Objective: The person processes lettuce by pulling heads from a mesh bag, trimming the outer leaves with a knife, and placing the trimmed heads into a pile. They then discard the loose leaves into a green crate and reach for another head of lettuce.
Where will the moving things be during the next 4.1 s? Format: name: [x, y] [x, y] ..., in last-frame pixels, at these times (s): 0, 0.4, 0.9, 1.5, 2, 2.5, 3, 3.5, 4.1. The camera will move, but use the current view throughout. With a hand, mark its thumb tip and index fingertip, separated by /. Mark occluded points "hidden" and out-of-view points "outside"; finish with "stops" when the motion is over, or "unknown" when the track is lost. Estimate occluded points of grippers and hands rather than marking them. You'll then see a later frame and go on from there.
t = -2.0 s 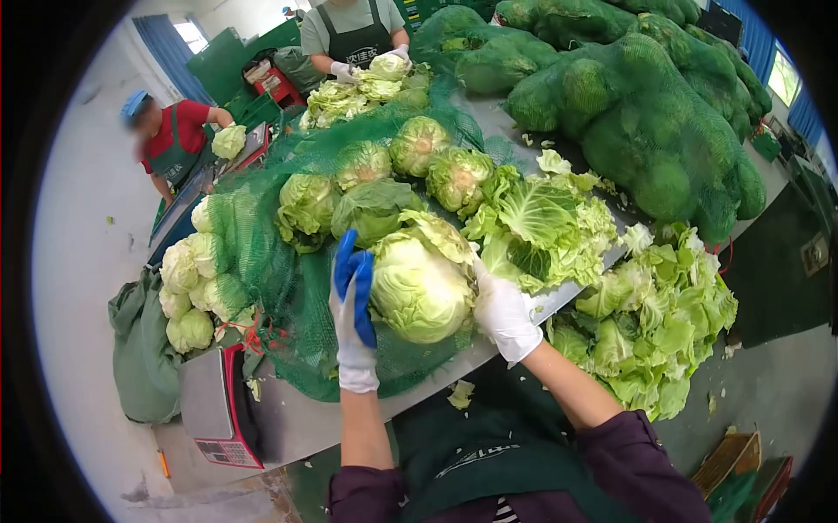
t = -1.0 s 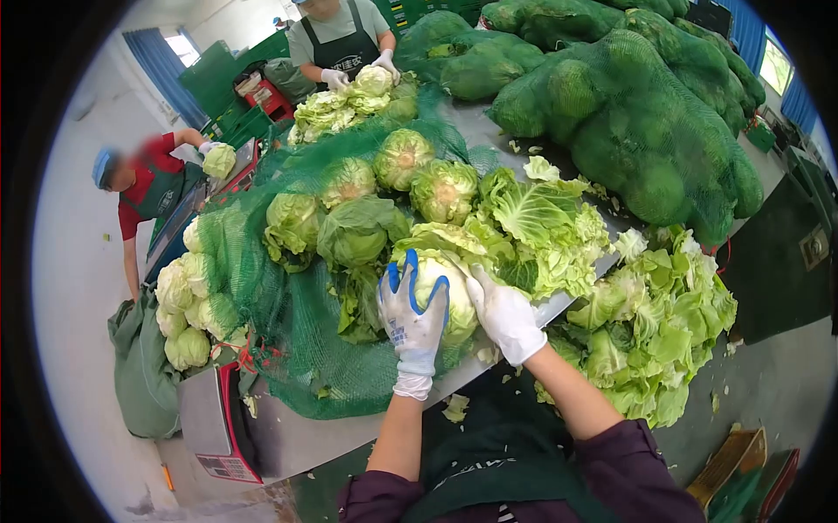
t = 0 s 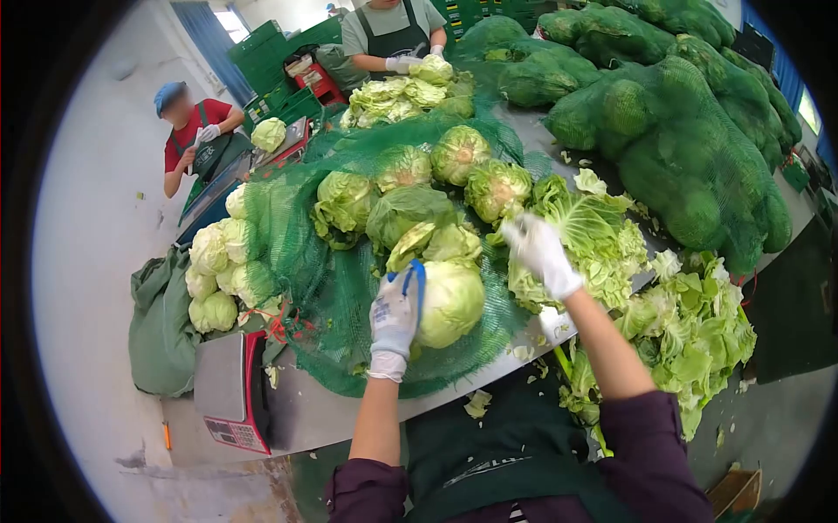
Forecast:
pale green lettuce head: [441, 302] [467, 306] [460, 307] [460, 300] [467, 302] [451, 310] [466, 286] [484, 280] [486, 289]
kitchen knife: [504, 220] [498, 299] [511, 256] [482, 284] [509, 243] [496, 234] [481, 225] hidden hidden
left hand: [418, 282]/[415, 267] [473, 286]/[462, 269] [447, 304]/[439, 279] [460, 275]/[451, 259] [465, 292]/[453, 270] [434, 317]/[419, 278] [457, 336]/[432, 307] [464, 262]/[461, 245] [468, 275]/[460, 256]
right hand: [498, 226]/[514, 232] [498, 307]/[528, 285] [504, 266]/[514, 272] [490, 297]/[516, 272] [479, 273]/[518, 248] [495, 240]/[518, 208] [471, 265]/[475, 236] [505, 299]/[536, 269] [551, 251]/[542, 272]

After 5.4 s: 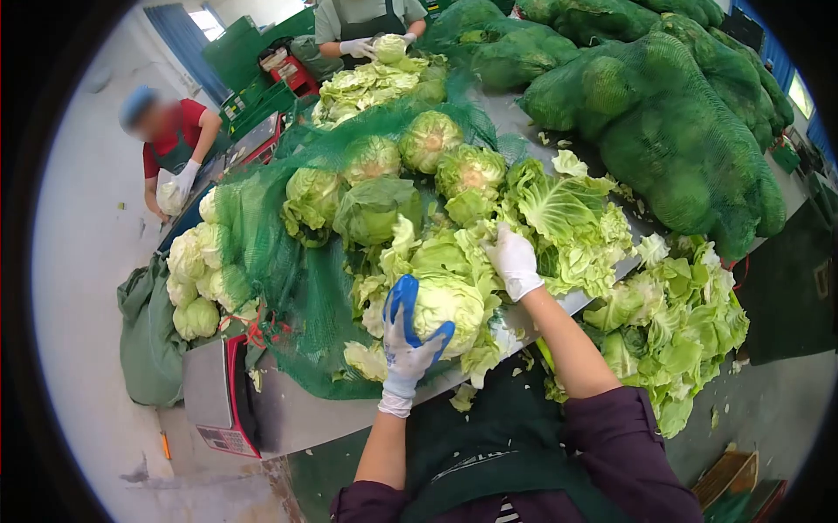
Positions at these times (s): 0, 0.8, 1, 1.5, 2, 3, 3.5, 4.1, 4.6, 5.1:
pale green lettuce head: [443, 312] [434, 285] [434, 269] [440, 267] [434, 297] [463, 275] [475, 278] [461, 263] [434, 258] [449, 237]
kitchen knife: hidden [457, 288] [455, 272] [457, 243] [477, 240] [516, 233] [495, 280] [487, 242] [522, 207] [486, 242]
left hand: [446, 328]/[412, 285] [439, 301]/[404, 262] [448, 276]/[417, 245] [448, 263]/[422, 239] [432, 289]/[401, 255] [460, 300]/[433, 241] [480, 320]/[469, 264] [481, 290]/[444, 241] [428, 283]/[403, 234] [467, 260]/[437, 189]
right hand: [483, 241]/[499, 236] [473, 308]/[488, 267] [469, 289]/[487, 250] [465, 246]/[483, 250] [445, 273]/[470, 260] [494, 262]/[504, 263] [496, 304]/[526, 281] [494, 242]/[500, 249] [507, 227]/[507, 237] [512, 266]/[513, 249]

